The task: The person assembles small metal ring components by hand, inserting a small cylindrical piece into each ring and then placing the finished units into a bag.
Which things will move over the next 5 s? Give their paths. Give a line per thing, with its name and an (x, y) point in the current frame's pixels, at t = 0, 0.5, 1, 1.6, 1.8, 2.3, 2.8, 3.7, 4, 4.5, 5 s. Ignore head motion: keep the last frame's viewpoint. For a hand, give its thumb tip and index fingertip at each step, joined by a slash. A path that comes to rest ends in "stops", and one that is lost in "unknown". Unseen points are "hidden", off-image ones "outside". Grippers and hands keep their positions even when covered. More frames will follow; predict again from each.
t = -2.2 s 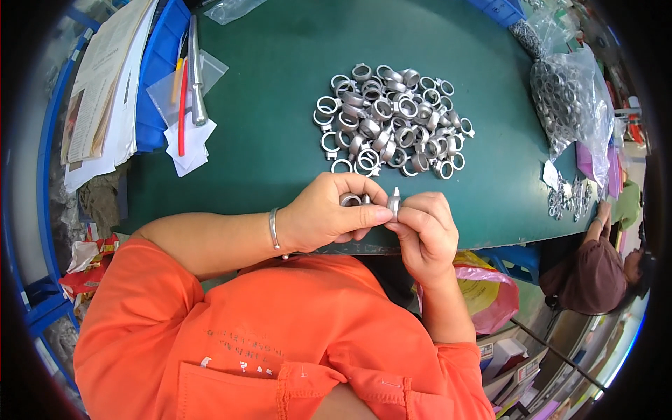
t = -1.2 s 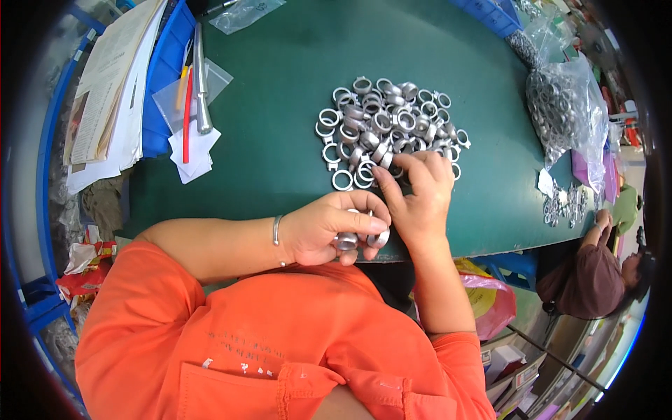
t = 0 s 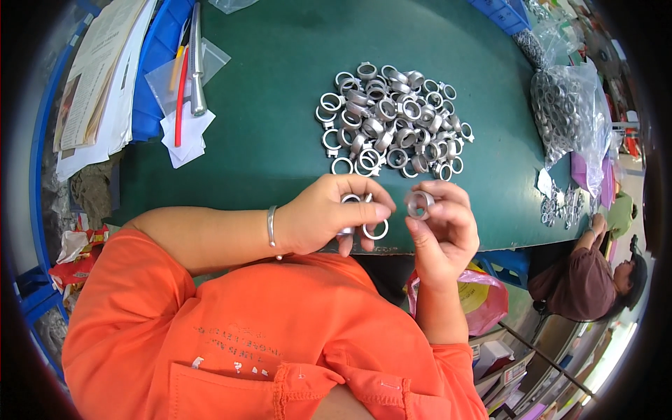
small bunch of silver rings: (360, 214) (360, 230) (352, 200) (354, 205) (354, 206) (354, 202) (344, 208) hidden hidden hidden hidden
silver metal ring: hidden hidden hidden (397, 204) (401, 206) (401, 209) (371, 195) hidden hidden hidden hidden
silver metal ring: hidden hidden hidden hidden hidden hidden hidden hidden hidden (436, 204) (429, 219)
left hand: (383, 205)/(389, 213) (381, 217)/(389, 222) (383, 210)/(380, 208) (378, 219)/(385, 212) (378, 221)/(384, 212) (379, 221)/(385, 209) (363, 172)/(384, 189) (364, 166)/(388, 85) (379, 169)/(400, 127) (410, 182)/(418, 166) (414, 223)/(420, 216)
right hand: (409, 222)/(423, 209) (406, 148)/(412, 142) (403, 154)/(408, 148) (385, 224)/(397, 209) (389, 220)/(406, 213) (390, 215)/(414, 213) (388, 229)/(396, 211) (480, 297)/(483, 298) (467, 224)/(479, 214) (436, 216)/(438, 211) (439, 220)/(440, 201)

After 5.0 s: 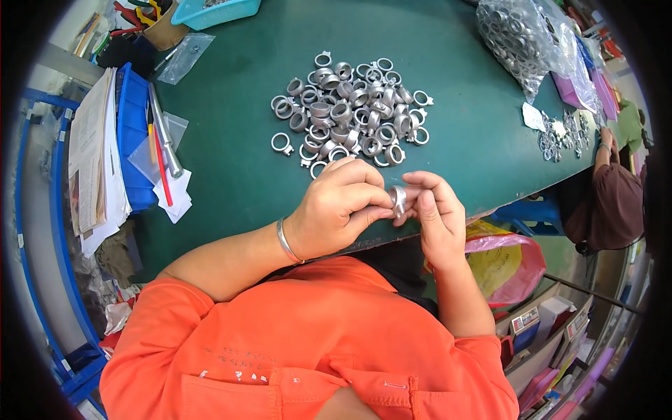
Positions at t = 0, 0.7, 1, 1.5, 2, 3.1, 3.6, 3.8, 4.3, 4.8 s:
silver metal ring: (399, 201) (357, 207) (352, 185) (355, 190) (359, 191) hidden hidden hidden hidden hidden
silver metal ring: hidden hidden (403, 178) (397, 190) (400, 192) (368, 198) hidden hidden hidden hidden
silver metal ring: hidden hidden hidden hidden hidden (406, 162) (395, 185) (399, 190) (369, 219) hidden
left hand: (384, 209)/(385, 201) (371, 172)/(385, 192) (382, 186)/(385, 187) (384, 190)/(390, 188) (389, 202)/(390, 195) (364, 166)/(380, 173) (386, 196)/(390, 195) (386, 197)/(391, 193) (384, 198)/(389, 207) (361, 186)/(363, 190)
right hand: (411, 198)/(408, 179) (411, 183)/(409, 170) (402, 190)/(405, 183) (389, 210)/(394, 191) (392, 206)/(413, 191) (402, 176)/(406, 168) (400, 194)/(405, 182) (409, 182)/(402, 174) (411, 189)/(407, 184) (432, 167)/(436, 156)

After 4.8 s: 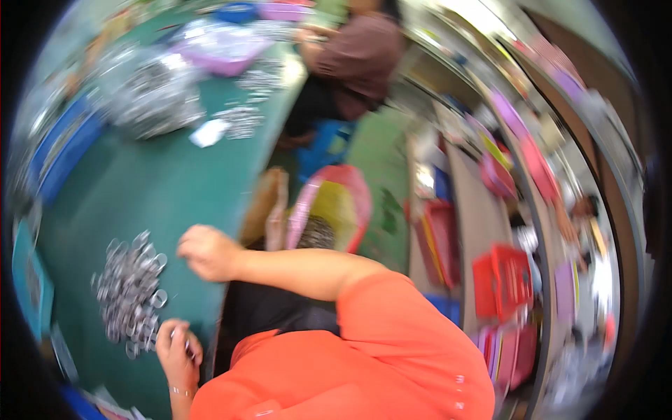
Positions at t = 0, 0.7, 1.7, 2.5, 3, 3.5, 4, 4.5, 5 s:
flower-shaped perforated metal piece: hidden hidden hidden hidden hidden (469, 203) (299, 259) (285, 272) (277, 275)
left hand: (176, 324)/(182, 323) (200, 210)/(199, 203) (232, 231)/(245, 227) (228, 230)/(234, 233) (223, 228)/(228, 233) (239, 238)/(247, 234) (265, 262)/(270, 260) (271, 271)/(273, 271) (269, 276)/(265, 272)
right hand: (193, 261)/(184, 255) (201, 191)/(186, 209) (333, 228)/(336, 225) (559, 237)/(569, 233) (560, 228)/(557, 226) (468, 202)/(471, 198) (301, 261)/(303, 234) (286, 275)/(287, 250) (287, 280)/(283, 264)

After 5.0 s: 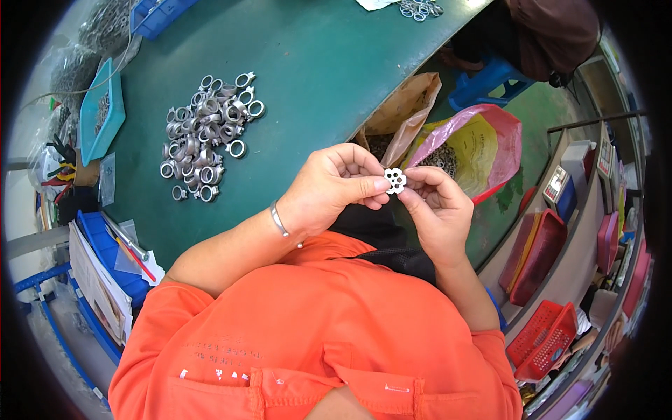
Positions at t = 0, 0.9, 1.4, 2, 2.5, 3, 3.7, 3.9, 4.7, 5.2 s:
flower-shaped perforated metal piece: (395, 181) (393, 181) (394, 185) (389, 193) (391, 190) (546, 186) (599, 267) (605, 315) (600, 354) hidden
left hand: (385, 177)/(383, 169) (379, 176)/(384, 167) (377, 173)/(383, 170) (377, 177)/(388, 177) (379, 177)/(390, 177) (371, 176)/(373, 175) (360, 166)/(364, 163) (361, 165)/(365, 163) (351, 165)/(354, 162) (345, 158)/(348, 157)
right hand: (401, 193)/(408, 172) (398, 195)/(402, 171) (401, 196)/(408, 187) (398, 199)/(406, 192) (401, 196)/(405, 189) (550, 192)/(551, 186) (599, 275)/(605, 274) (606, 317)/(610, 315) (600, 354)/(601, 356) (595, 354)/(596, 356)

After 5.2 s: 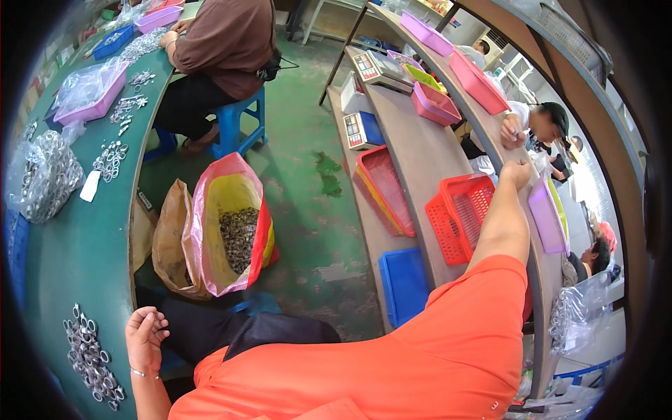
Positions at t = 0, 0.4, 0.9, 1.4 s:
left hand: (149, 312)/(151, 310) (140, 320)/(143, 317) (87, 397)/(85, 396) (103, 373)/(91, 365)
right hand: (517, 162)/(521, 160) (355, 131)/(352, 123) (90, 343)/(69, 321) (129, 381)/(97, 368)

